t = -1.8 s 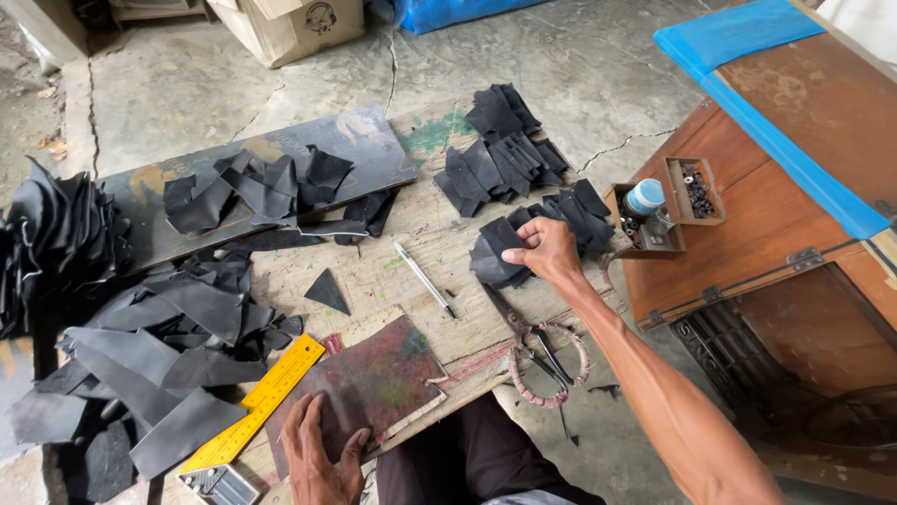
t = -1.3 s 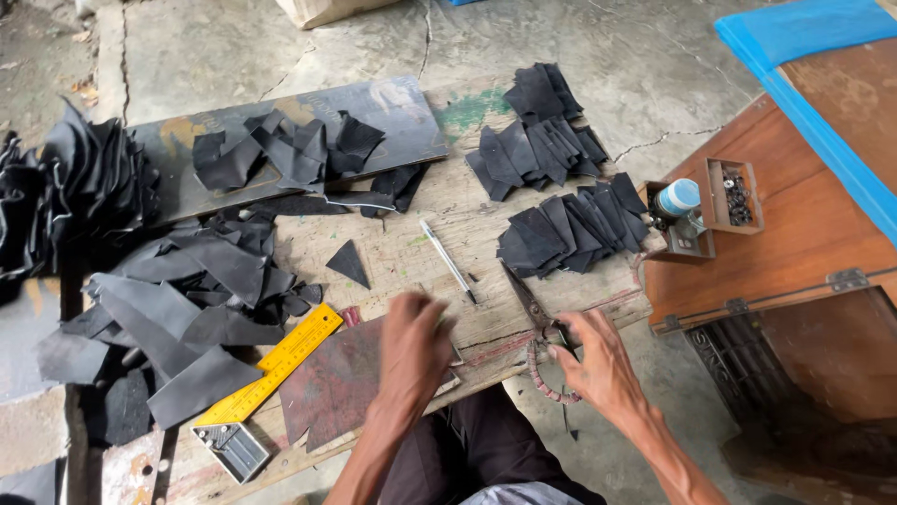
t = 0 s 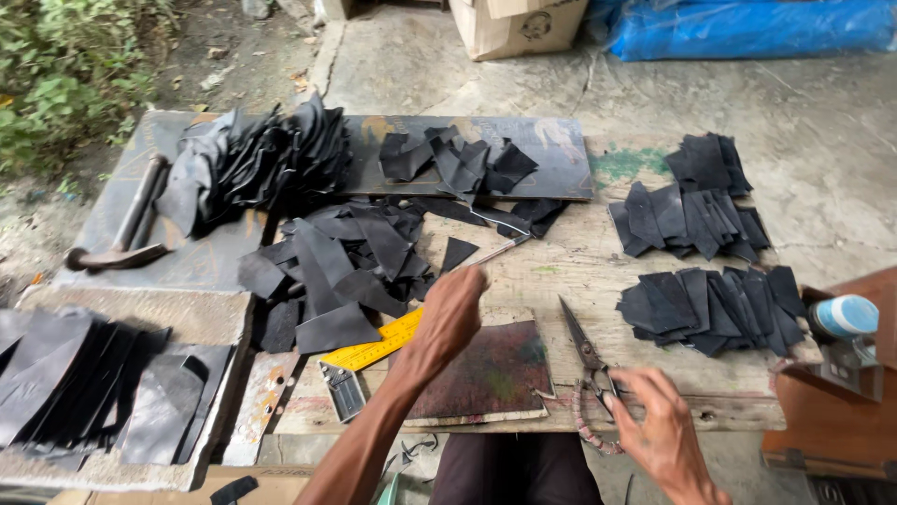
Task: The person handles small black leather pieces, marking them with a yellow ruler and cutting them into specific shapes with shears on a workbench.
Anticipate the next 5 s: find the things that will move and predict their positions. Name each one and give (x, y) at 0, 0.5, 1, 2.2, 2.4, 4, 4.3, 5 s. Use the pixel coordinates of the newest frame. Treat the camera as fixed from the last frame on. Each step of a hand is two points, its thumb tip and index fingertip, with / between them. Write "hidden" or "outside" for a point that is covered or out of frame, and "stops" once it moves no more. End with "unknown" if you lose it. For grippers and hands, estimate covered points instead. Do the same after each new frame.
creased black leather piece: hidden hidden hidden hidden hidden (209, 101) (216, 113) (192, 198)
wavy black leather scrap: (540, 213) (522, 203) (521, 200) (525, 231) stops
white-edged black leather strip: (500, 219) (500, 219) (502, 207) (456, 227) stops
left hand: (469, 292)/(473, 288) (397, 463)/(394, 458) unknown
right hand: (607, 394)/(609, 369) (541, 240)/(523, 203) (532, 219)/(522, 210) (494, 400)/(489, 387) (513, 401)/(505, 392) unknown

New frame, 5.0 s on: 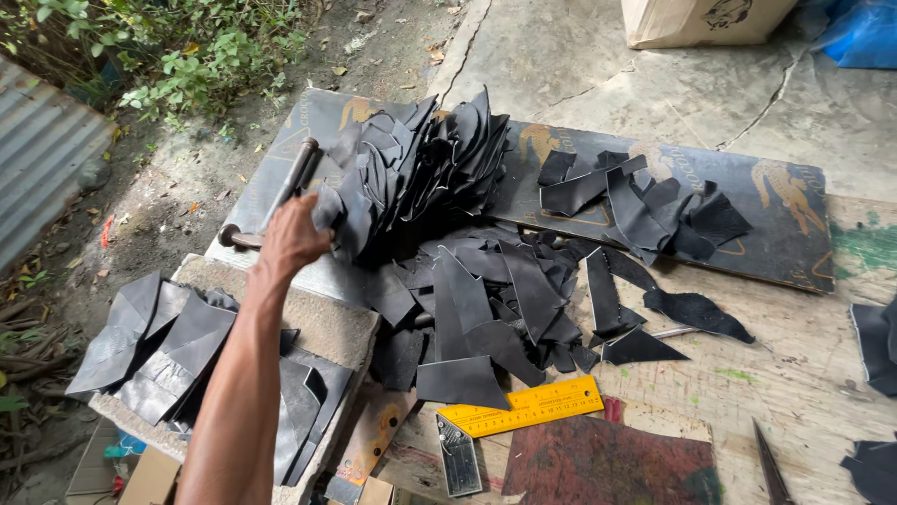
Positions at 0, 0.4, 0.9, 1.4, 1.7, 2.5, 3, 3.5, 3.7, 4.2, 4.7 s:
yellow try-square ruler: (521, 407) (521, 407) (521, 407) (521, 407) (521, 407) (544, 387) (554, 396) stops
reddish-brown cutting mat: (611, 466) (611, 466) (611, 466) (617, 460) (628, 480) (642, 493) stops
creased black leather piece: (324, 208) (323, 191) outside outside outside outside outside outside outside stops
left hand: (319, 228)/(313, 191) (296, 195)/(301, 217) outside (550, 496)/(530, 449) (548, 495)/(537, 458) (538, 423)/(530, 392) (556, 442)/(552, 411) (589, 496)/(598, 443) outside/(605, 455) outside/(607, 463) outside/(611, 464)
right hand: (644, 493)/(636, 482) outside outside/(697, 494) outside/(754, 498) outside outside outside outside outside outside outside

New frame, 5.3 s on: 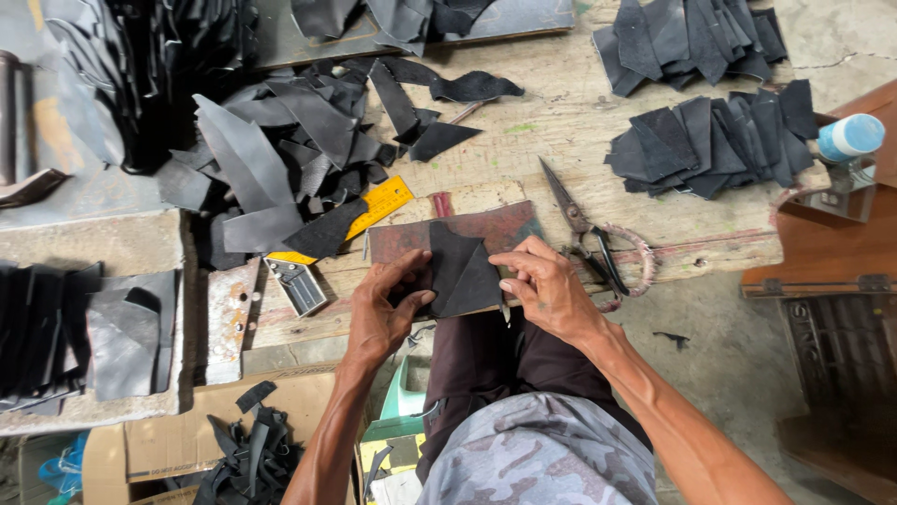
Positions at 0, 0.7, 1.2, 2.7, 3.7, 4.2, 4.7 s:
yellow try-square ruler: (360, 217) (360, 217) (360, 217) (336, 224) (318, 283) (298, 309) (415, 302)
matte black leather scrap: (325, 230) (315, 211) (268, 230) hidden hidden hidden hidden
left hand: (431, 299)/(423, 252) (318, 229)/(324, 212) (265, 239)/(240, 208) (314, 257)/(290, 226) (307, 351)/(315, 348) (294, 380)/(304, 374) (417, 364)/(429, 357)
right hand: (506, 285)/(491, 262) (501, 285)/(488, 259) (500, 283)/(489, 258) (489, 293)/(476, 257) (499, 287)/(479, 260) (489, 301)/(478, 278) (484, 313)/(478, 281)

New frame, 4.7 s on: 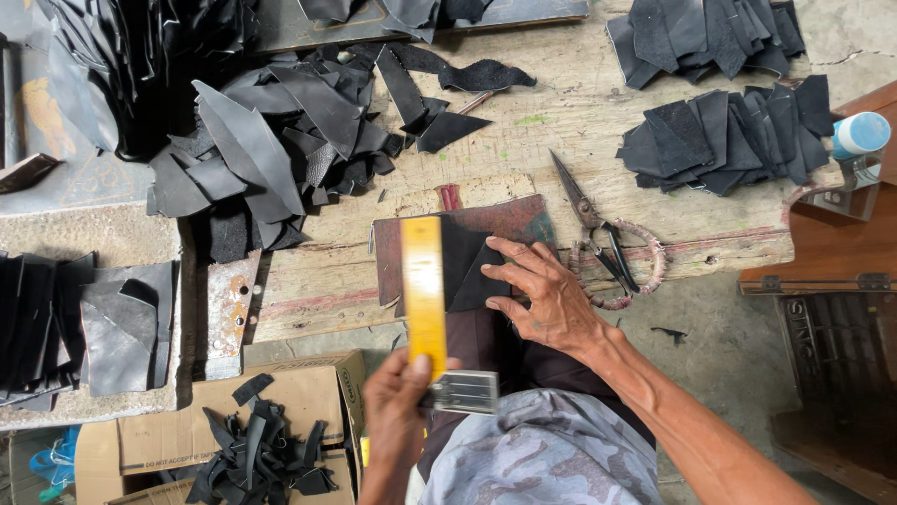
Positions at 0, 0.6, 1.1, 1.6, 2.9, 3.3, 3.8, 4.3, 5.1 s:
yellow try-square ruler: (423, 295) (459, 279) (461, 277) (460, 278) (460, 276) (460, 278) (305, 231) (274, 248) (274, 248)
creased black leather piece: (469, 267) (489, 269) (488, 267) (483, 278) (487, 272) (489, 271) (472, 272) (449, 258) (431, 279)
left hand: (424, 359)/(435, 351) (459, 329)/(466, 323) (461, 327)/(466, 319) (463, 326)/(466, 317) (464, 324)/(467, 316) (465, 324)/(469, 316) (289, 279)/(280, 271) (368, 313)/(357, 278) (437, 286)/(430, 259)
right hand: (493, 308)/(488, 274) (499, 307)/(491, 274) (499, 305)/(490, 273) (471, 293)/(463, 237) (490, 267)/(481, 227) (491, 267)/(490, 236) (494, 263)/(496, 234) (499, 255)/(503, 242) (610, 289)/(616, 250)

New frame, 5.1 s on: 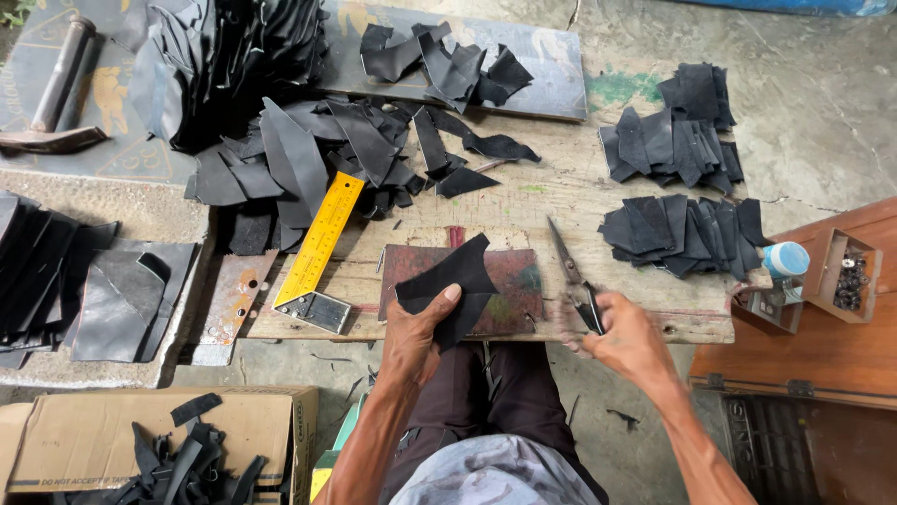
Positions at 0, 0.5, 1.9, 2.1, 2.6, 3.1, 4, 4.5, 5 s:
shears with wrapped handles: (579, 288) (542, 387) (510, 352) (508, 346) (508, 345) (506, 343) (518, 342) stops
creased black leather piece: (451, 288) (453, 289) (464, 297) (462, 296) (461, 296) (459, 298) (477, 314) stops
left hand: (456, 293)/(451, 274) (457, 292)/(452, 277) (470, 300)/(461, 280) (471, 299)/(462, 282) (470, 300)/(458, 277) (469, 302)/(462, 286) (485, 320)/(480, 310) stops
right hand: (588, 338)/(596, 308) (518, 413)/(528, 427) (504, 385)/(510, 390) (507, 389)/(510, 394) (506, 385)/(511, 399) (491, 381)/(512, 405) (509, 366)/(511, 371) (512, 372)/(516, 381) (502, 369)/(511, 383)

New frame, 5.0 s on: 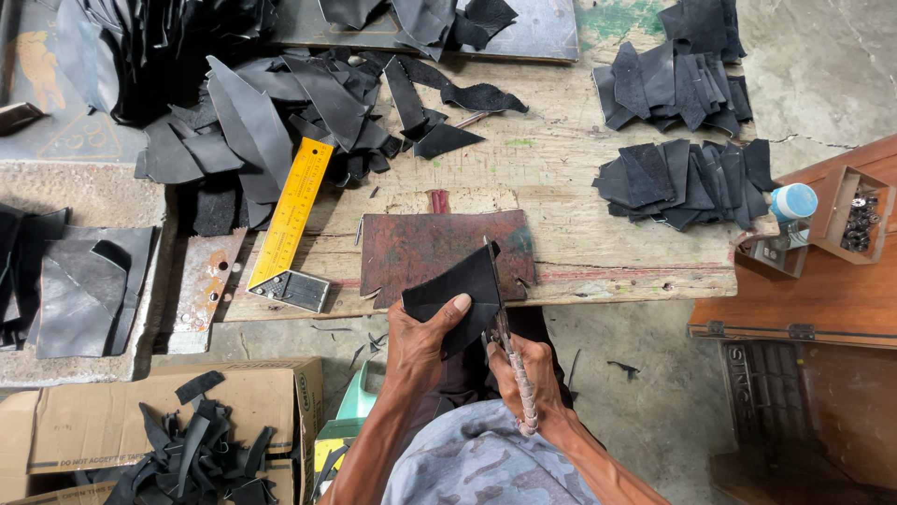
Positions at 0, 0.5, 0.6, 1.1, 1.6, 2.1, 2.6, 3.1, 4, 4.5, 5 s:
shears with wrapped handles: (502, 323) (518, 322) (594, 303) (593, 243) stops
creased black leather piece: (457, 295) (445, 302) (424, 289) (406, 275) (399, 239) (417, 240) (453, 270) (454, 272) (459, 264) (457, 266) (453, 272)
triangular black leather piece: (443, 139) (443, 139) (443, 139) (443, 139) (443, 139) (443, 139) (443, 139) (443, 139) (443, 139) (468, 137) (467, 230)
left hand: (464, 303)/(460, 295) (454, 301)/(448, 285) (425, 289)/(421, 275) (389, 284)/(382, 267) (372, 243)/(365, 237) (396, 240)/(389, 240) (433, 267)/(420, 257) (435, 268)/(422, 257) (433, 282)/(442, 249) (456, 154)/(443, 138) (453, 215)/(457, 208)
right hand: (490, 348)/(500, 362) (515, 332)/(530, 355) (565, 311)/(584, 336) (595, 283)/(619, 258) (479, 233)/(482, 234) (471, 343)/(470, 342) (491, 281)/(488, 257) (490, 285)/(485, 260) (493, 298)/(456, 263) (493, 295)/(456, 259) (487, 301)/(453, 264)

